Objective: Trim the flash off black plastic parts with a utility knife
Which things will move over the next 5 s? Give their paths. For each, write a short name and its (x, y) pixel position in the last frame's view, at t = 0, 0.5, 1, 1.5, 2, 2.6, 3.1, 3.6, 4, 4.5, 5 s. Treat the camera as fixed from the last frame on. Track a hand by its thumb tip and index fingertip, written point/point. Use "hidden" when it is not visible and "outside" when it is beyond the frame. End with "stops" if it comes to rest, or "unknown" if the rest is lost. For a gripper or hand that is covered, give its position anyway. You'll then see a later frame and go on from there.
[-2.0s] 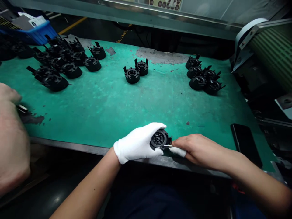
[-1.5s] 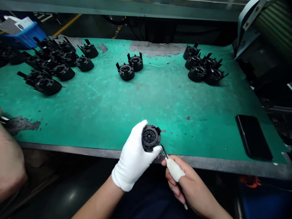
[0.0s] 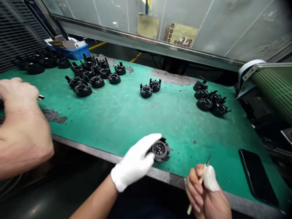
round black plastic part: (160, 150) (158, 144) (158, 144) (164, 167) (154, 178) (155, 180) (160, 196) (159, 188) (152, 181) stops
slim utility knife: (204, 170) (170, 158) (173, 153) (186, 179) (170, 186) (168, 178) (190, 196) (174, 186) (171, 182) (165, 177) (167, 180)
left hand: (154, 153)/(159, 136) (164, 152)/(158, 128) (164, 153)/(159, 130) (164, 164)/(164, 143) (162, 178)/(160, 164) (163, 181)/(159, 164) (171, 212)/(166, 175) (163, 191)/(169, 169) (161, 179)/(167, 170) (158, 179)/(166, 177) (159, 178)/(166, 178)
right hand: (208, 167)/(198, 177) (178, 166)/(170, 157) (183, 161)/(174, 152) (169, 182)/(165, 160) (179, 191)/(168, 205) (173, 179)/(170, 197) (180, 198)/(173, 184) (179, 191)/(165, 196) (176, 185)/(169, 201) (170, 181)/(165, 197) (172, 181)/(166, 195)

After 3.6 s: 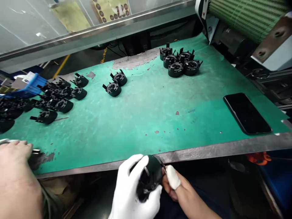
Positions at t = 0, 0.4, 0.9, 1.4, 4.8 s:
round black plastic part: (151, 176) (147, 170) (146, 172) (147, 172) (118, 88)
slim utility knife: (164, 168) (160, 166) (157, 163) (159, 164) hidden
left hand: (150, 179)/(145, 159) (151, 168)/(150, 158) (151, 167)/(152, 164) (151, 167)/(152, 165) unknown
right hand: (167, 170)/(159, 179) (163, 167)/(162, 183) (160, 165)/(162, 179) (162, 164)/(161, 177) outside

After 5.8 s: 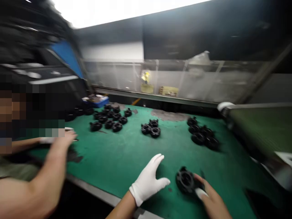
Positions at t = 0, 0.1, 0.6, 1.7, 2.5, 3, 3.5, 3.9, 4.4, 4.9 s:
round black plastic part: (186, 181) (176, 184) (176, 199) (170, 184) (159, 176) (160, 177) (166, 191) (168, 194) stops
slim utility knife: (203, 178) (190, 179) (190, 206) (183, 186) (181, 182) (174, 184) (192, 186) (181, 198) stops
left hand: (164, 179)/(161, 156) (179, 197)/(174, 163) (180, 213)/(176, 177) (177, 198)/(169, 166) (164, 189)/(155, 159) (164, 188)/(159, 163) (168, 204)/(166, 171) (171, 207)/(168, 175) (171, 208)/(168, 176) (179, 204)/(168, 175)
right hand: (194, 189)/(188, 175) (193, 196)/(185, 177) (202, 218)/(190, 203) (195, 193)/(184, 185) (191, 191)/(181, 183) (184, 192)/(175, 182) (200, 195)/(188, 182) (194, 206)/(181, 192) (196, 206)/(181, 194) (196, 211)/(182, 195)

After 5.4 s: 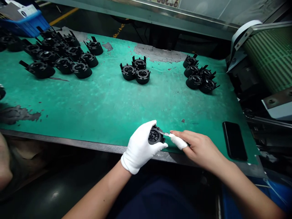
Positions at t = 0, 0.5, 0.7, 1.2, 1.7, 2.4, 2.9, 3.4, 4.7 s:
slim utility knife: (167, 134) (162, 139) (162, 138) (163, 139) (163, 131) (165, 143) (164, 138) (166, 135) (167, 115)
left hand: (165, 145)/(155, 122) (168, 150)/(152, 121) (167, 145)/(151, 121) (167, 145)/(152, 122) (167, 146)/(152, 123) (169, 145)/(152, 121) (167, 146)/(154, 123) (167, 146)/(153, 123) (165, 162)/(149, 137)
right hand: (180, 141)/(170, 133) (174, 144)/(164, 138) (174, 142)/(164, 136) (176, 142)/(165, 136) (176, 136)/(168, 130) (173, 148)/(168, 151) (177, 144)/(176, 148) (179, 136)/(170, 136) (166, 130)/(162, 123)

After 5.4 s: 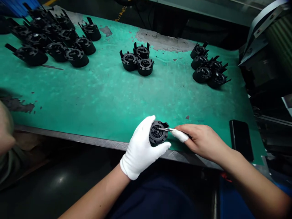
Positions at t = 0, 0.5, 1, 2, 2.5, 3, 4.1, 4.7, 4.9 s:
slim utility knife: (169, 130) (173, 136) (167, 141) (167, 132) (170, 135) (170, 137) (167, 127) (169, 136) (170, 136)
left hand: (167, 144)/(154, 118) (169, 144)/(155, 119) (172, 146)/(156, 121) (164, 144)/(152, 117) (167, 146)/(154, 120) (169, 145)/(156, 122) (166, 138)/(156, 120) (170, 138)/(159, 127) (170, 139)/(156, 126)
right hand: (179, 134)/(174, 133) (183, 145)/(174, 141) (182, 157)/(171, 156) (179, 139)/(170, 133) (179, 144)/(169, 139) (176, 146)/(167, 138) (176, 134)/(170, 126) (182, 145)/(174, 135) (182, 146)/(174, 137)

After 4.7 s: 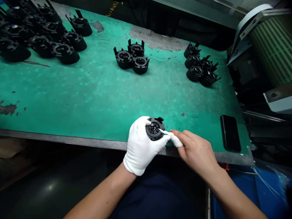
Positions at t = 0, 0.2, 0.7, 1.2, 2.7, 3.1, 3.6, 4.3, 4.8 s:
slim utility knife: (167, 133) (167, 132) (169, 132) (164, 134) (163, 140) (164, 143) (164, 135) (161, 131) (160, 127)
left hand: (168, 134)/(157, 124) (168, 135)/(153, 123) (166, 137)/(155, 123) (157, 143)/(155, 116) (167, 145)/(154, 120) (162, 143)/(155, 116) (158, 139)/(147, 110) (159, 135)/(147, 115) (159, 133)/(148, 117)
right hand: (179, 140)/(171, 132) (179, 142)/(171, 133) (180, 140)/(172, 133) (179, 135)/(167, 132) (175, 148)/(164, 141) (180, 148)/(167, 148) (176, 140)/(165, 134) (170, 136)/(164, 129) (170, 134)/(163, 127)

